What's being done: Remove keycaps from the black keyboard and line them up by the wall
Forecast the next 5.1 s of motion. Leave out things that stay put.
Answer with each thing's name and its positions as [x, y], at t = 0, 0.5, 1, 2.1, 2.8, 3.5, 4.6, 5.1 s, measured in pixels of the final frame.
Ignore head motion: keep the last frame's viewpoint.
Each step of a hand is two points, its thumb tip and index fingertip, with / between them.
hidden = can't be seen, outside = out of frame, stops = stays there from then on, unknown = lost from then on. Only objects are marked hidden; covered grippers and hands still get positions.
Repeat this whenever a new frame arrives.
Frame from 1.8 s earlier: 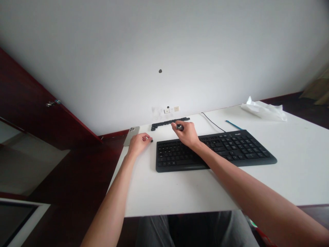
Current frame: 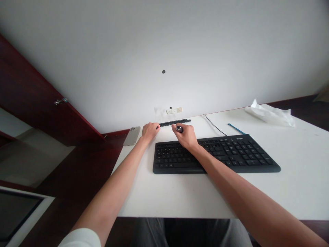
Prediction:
dark metal prying tool: [179, 129] [180, 130] [183, 127] [182, 130] [180, 133] [177, 134] [175, 135] [175, 140]
left hand: [158, 129]/[160, 130] [158, 129]/[160, 129] [166, 134]/[163, 135] [173, 140]/[170, 139] [171, 141]/[170, 151] [170, 142]/[168, 151] [166, 151]/[170, 149] [174, 150]/[179, 145]
right hand: [173, 126]/[180, 134] [173, 126]/[180, 134] [175, 122]/[182, 132] [179, 117]/[184, 128] [175, 121]/[182, 130] [170, 123]/[179, 131] [164, 137]/[174, 142] [165, 141]/[172, 147]

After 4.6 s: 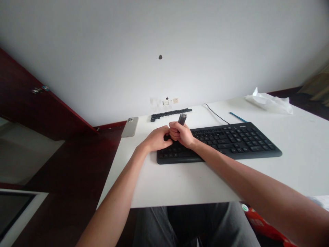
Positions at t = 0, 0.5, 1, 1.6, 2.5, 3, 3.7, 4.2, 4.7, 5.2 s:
dark metal prying tool: [180, 123] [181, 128] [177, 135] [190, 130] [185, 120] [181, 121] stops
black keycap: hidden hidden hidden hidden [167, 137] [155, 131] [155, 130] [158, 124] [159, 122] [160, 119]
left hand: [169, 141]/[173, 139] [178, 140]/[182, 134] [178, 140]/[185, 137] [179, 140]/[181, 140] [175, 141]/[174, 140] [155, 129]/[156, 130] [154, 131]/[156, 130] [159, 125]/[160, 125] [162, 118]/[163, 120] [160, 117]/[161, 118]
right hand: [169, 126]/[179, 131] [169, 130]/[177, 136] [169, 135]/[176, 139] [174, 125]/[185, 133] [178, 116]/[187, 125] [174, 119]/[184, 126] stops

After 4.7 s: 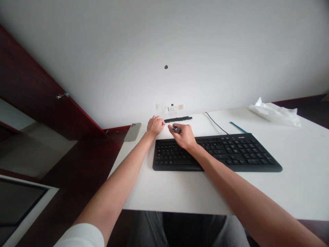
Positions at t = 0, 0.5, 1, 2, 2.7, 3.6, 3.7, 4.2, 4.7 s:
dark metal prying tool: [176, 130] [176, 128] [186, 122] [180, 130] [180, 129] [184, 127] [184, 127] [175, 128] [174, 130]
left hand: [163, 124]/[164, 126] [161, 124]/[162, 124] [166, 134]/[168, 135] [172, 146]/[172, 150] [168, 148]/[175, 149] [166, 148]/[175, 149] [167, 148]/[174, 151] [168, 145]/[164, 149] [168, 146]/[171, 146]
right hand: [169, 126]/[177, 135] [169, 126]/[178, 134] [176, 118]/[183, 129] [172, 121]/[182, 130] [172, 124]/[181, 130] [175, 122]/[183, 130] [174, 123]/[183, 131] [166, 130]/[177, 136] [164, 134]/[170, 141]

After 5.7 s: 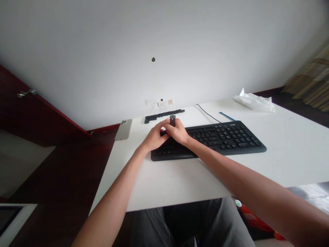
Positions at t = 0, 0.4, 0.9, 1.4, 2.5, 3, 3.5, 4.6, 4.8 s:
dark metal prying tool: [172, 123] [173, 122] [173, 125] [174, 125] [181, 116] [182, 114] [184, 113] [182, 114] [181, 114]
black keycap: hidden hidden hidden hidden hidden [165, 135] [150, 128] hidden hidden
left hand: [167, 134]/[172, 122] [167, 139]/[174, 131] [176, 139]/[180, 139] [175, 138]/[178, 139] [170, 131]/[174, 125] [171, 139]/[172, 138] [151, 130]/[152, 127] [158, 119]/[159, 121] [157, 118]/[158, 121]
right hand: [161, 122]/[170, 130] [162, 122]/[170, 130] [162, 125]/[171, 131] [163, 125]/[171, 132] [175, 114]/[183, 121] stops

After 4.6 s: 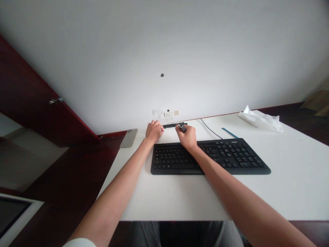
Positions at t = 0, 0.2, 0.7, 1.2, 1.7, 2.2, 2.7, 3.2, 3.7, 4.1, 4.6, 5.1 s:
dark metal prying tool: [182, 128] [182, 128] [183, 129] [193, 122] [194, 127] [186, 135] [186, 136] [184, 135] [178, 141] [184, 138] [178, 153] [181, 153]
left hand: [161, 130]/[163, 132] [161, 129]/[162, 132] [167, 136]/[169, 136] [169, 142]/[173, 147] [175, 144]/[176, 153] [173, 143]/[176, 153] [172, 145]/[176, 152] [171, 145]/[175, 154] [171, 153]/[173, 153] [172, 153]/[173, 154] [171, 152]/[168, 155] [176, 154]/[177, 153]
right hand: [177, 127]/[184, 134] [178, 127]/[184, 134] [177, 128]/[184, 134] [183, 117]/[191, 124] [186, 123]/[195, 132] [177, 132]/[187, 138] [176, 132]/[187, 139] [175, 132]/[186, 138] [168, 144]/[178, 151] [173, 139]/[183, 146] [167, 153]/[179, 156] [169, 149]/[178, 157]

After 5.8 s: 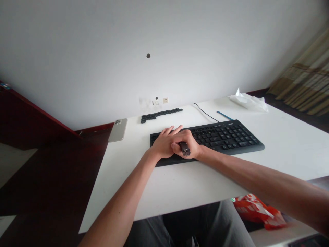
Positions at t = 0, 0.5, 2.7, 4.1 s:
dark metal prying tool: [185, 148] [189, 153] [216, 101] [138, 114]
left hand: [179, 144]/[188, 134] [178, 144]/[187, 135] [157, 128]/[156, 129] [145, 115]/[146, 122]
right hand: [173, 146]/[181, 150] [173, 147]/[183, 153] [206, 94]/[209, 108] [145, 116]/[145, 111]

